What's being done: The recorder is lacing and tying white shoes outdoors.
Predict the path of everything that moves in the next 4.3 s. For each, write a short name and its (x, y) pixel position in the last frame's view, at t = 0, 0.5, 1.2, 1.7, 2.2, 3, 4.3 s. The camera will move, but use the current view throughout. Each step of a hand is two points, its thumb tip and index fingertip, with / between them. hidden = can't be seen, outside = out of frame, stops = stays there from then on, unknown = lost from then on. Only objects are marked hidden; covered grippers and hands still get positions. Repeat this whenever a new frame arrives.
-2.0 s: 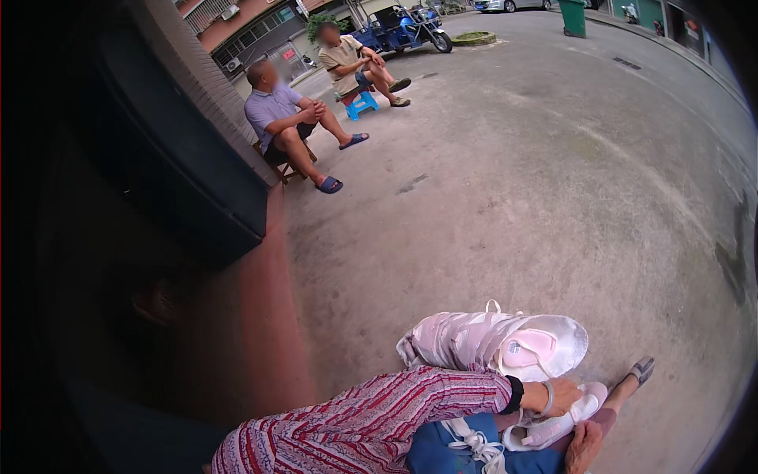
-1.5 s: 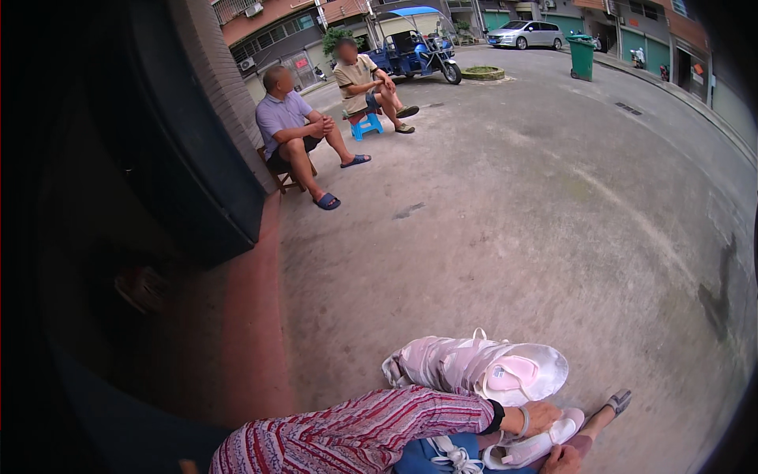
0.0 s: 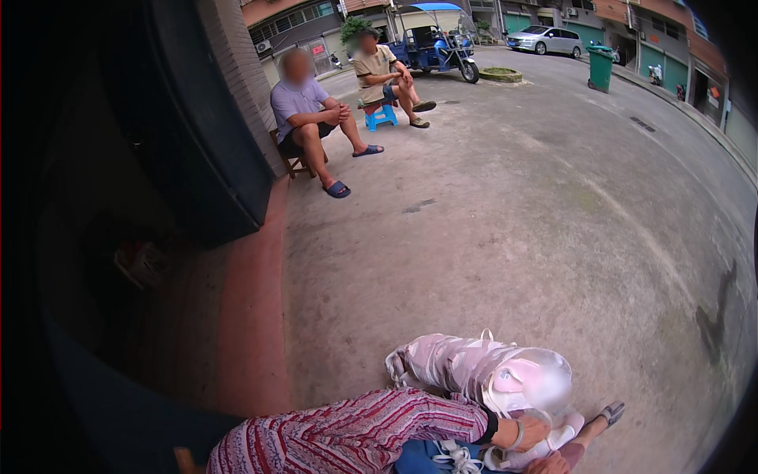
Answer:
left hand: (530, 442)/(544, 429) (544, 448)/(553, 434) (543, 452)/(556, 440) (541, 455)/(549, 446) (542, 451)/(545, 446) (542, 445)/(547, 439) (537, 440)/(542, 431)
right hand: (540, 458)/(553, 455) (543, 459)/(552, 457) (542, 459)/(551, 459) (541, 459)/(551, 458) (547, 455)/(557, 454) (549, 448)/(553, 446) (542, 441)/(544, 447)

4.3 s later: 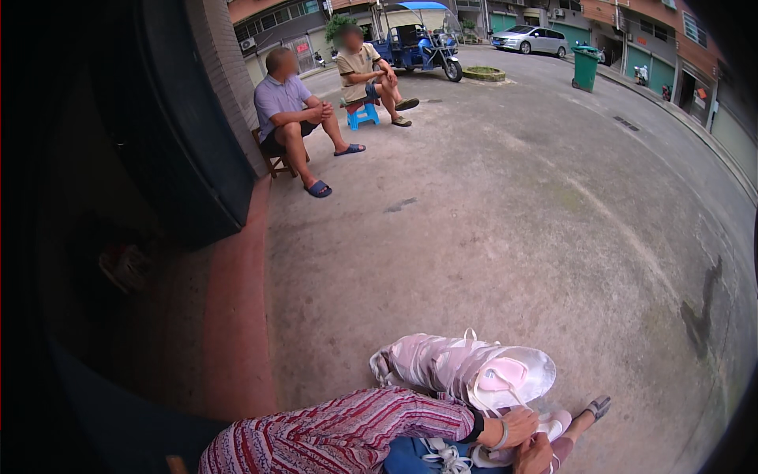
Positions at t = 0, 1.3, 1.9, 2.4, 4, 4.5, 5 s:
right hand: (529, 437)/(532, 443) (531, 433)/(532, 443) (531, 432)/(534, 442) (530, 432)/(534, 441) (529, 436)/(532, 443) (527, 437)/(531, 442) (521, 450)/(522, 454)

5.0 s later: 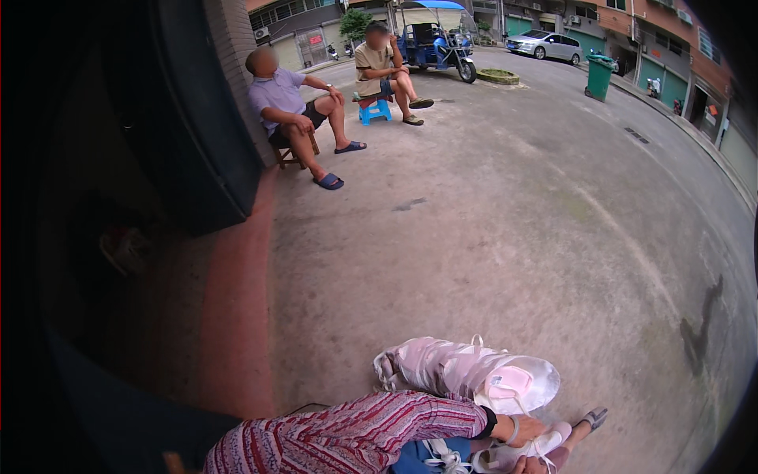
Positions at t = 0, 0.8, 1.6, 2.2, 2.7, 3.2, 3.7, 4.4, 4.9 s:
white flat shoelace: (540, 455) (549, 459) outside (533, 462) (532, 455) (537, 455) outside (521, 465) (493, 470)
left hand: (525, 444)/(538, 435) (549, 439)/(551, 421) (550, 437)/(548, 421) (533, 439)/(527, 438) (532, 439)/(532, 435) (532, 437)/(528, 438) (529, 439)/(528, 440) (556, 438)/(571, 410) (549, 447)/(563, 418)

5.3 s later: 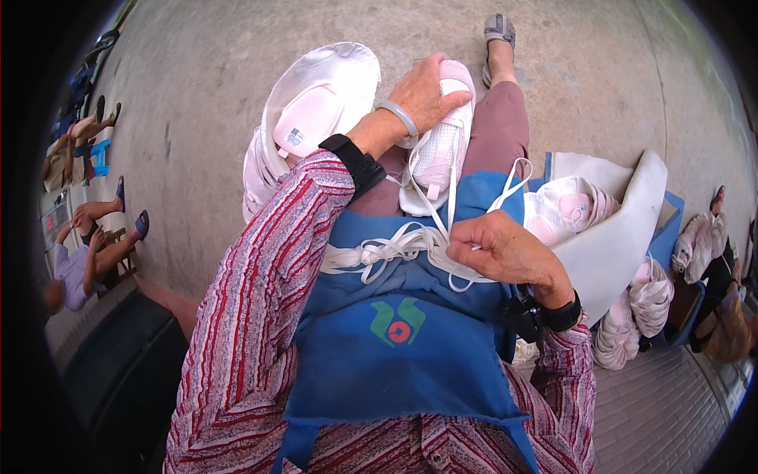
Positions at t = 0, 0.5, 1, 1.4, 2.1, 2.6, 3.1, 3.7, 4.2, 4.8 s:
white flat shoelace: (450, 225) (461, 222) (483, 271) (570, 265) (588, 318) (580, 395) (587, 339) outside (123, 268) (273, 280)
left hand: (467, 102)/(441, 61) (427, 152)/(403, 157) (425, 146)/(413, 155) (456, 156)/(457, 171) (478, 146)/(476, 167) (529, 268)/(575, 239) (514, 361)/(567, 252) (110, 230)/(250, 228) unknown
right hand: (456, 254)/(470, 256) (471, 240)/(484, 243) (593, 394)/(565, 386) unknown

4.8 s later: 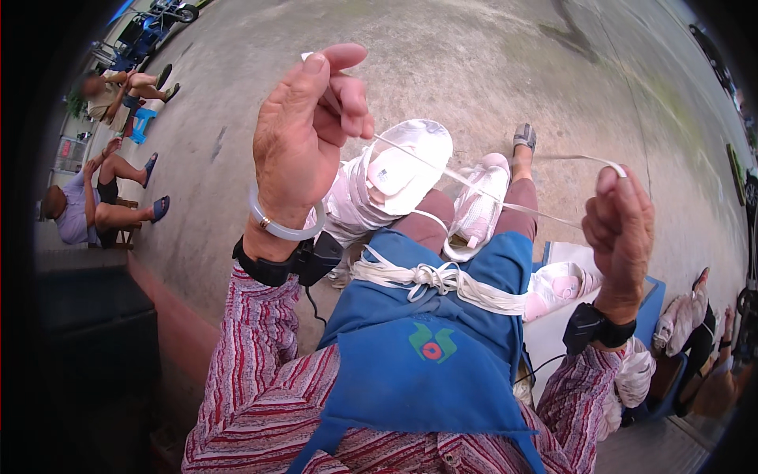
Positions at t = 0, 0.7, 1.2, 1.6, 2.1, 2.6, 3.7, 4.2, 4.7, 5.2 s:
white and pink shoe: (478, 206) (478, 206) (478, 206) (478, 206) (478, 206) (478, 206) (478, 206) (494, 184) (487, 182) (481, 185)
white flat shoelace: (474, 188) (529, 220) (494, 218) (467, 249) (647, 323) hidden (470, 220) (474, 239) stops
left hand: (303, 62)/(352, 50) (439, 114)/(482, 138) (217, 75)/(296, 40) (217, 34)/(321, 17) (629, 73)/(657, 156) unknown

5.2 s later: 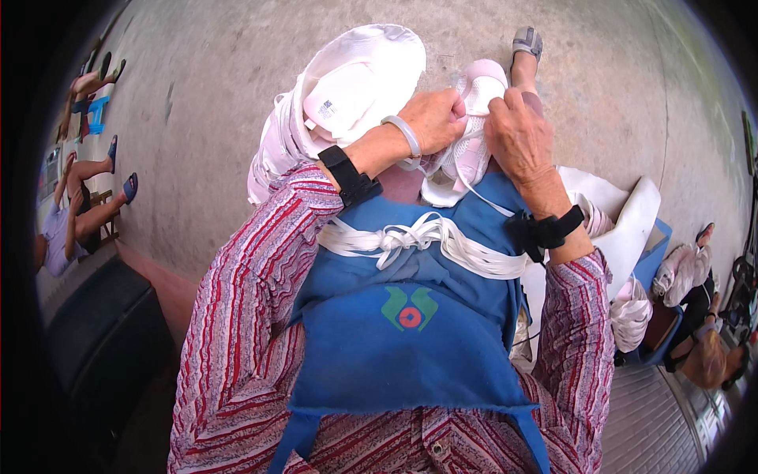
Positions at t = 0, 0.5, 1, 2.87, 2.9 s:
left hand: (462, 122)/(455, 115) (464, 107)/(461, 105) stops

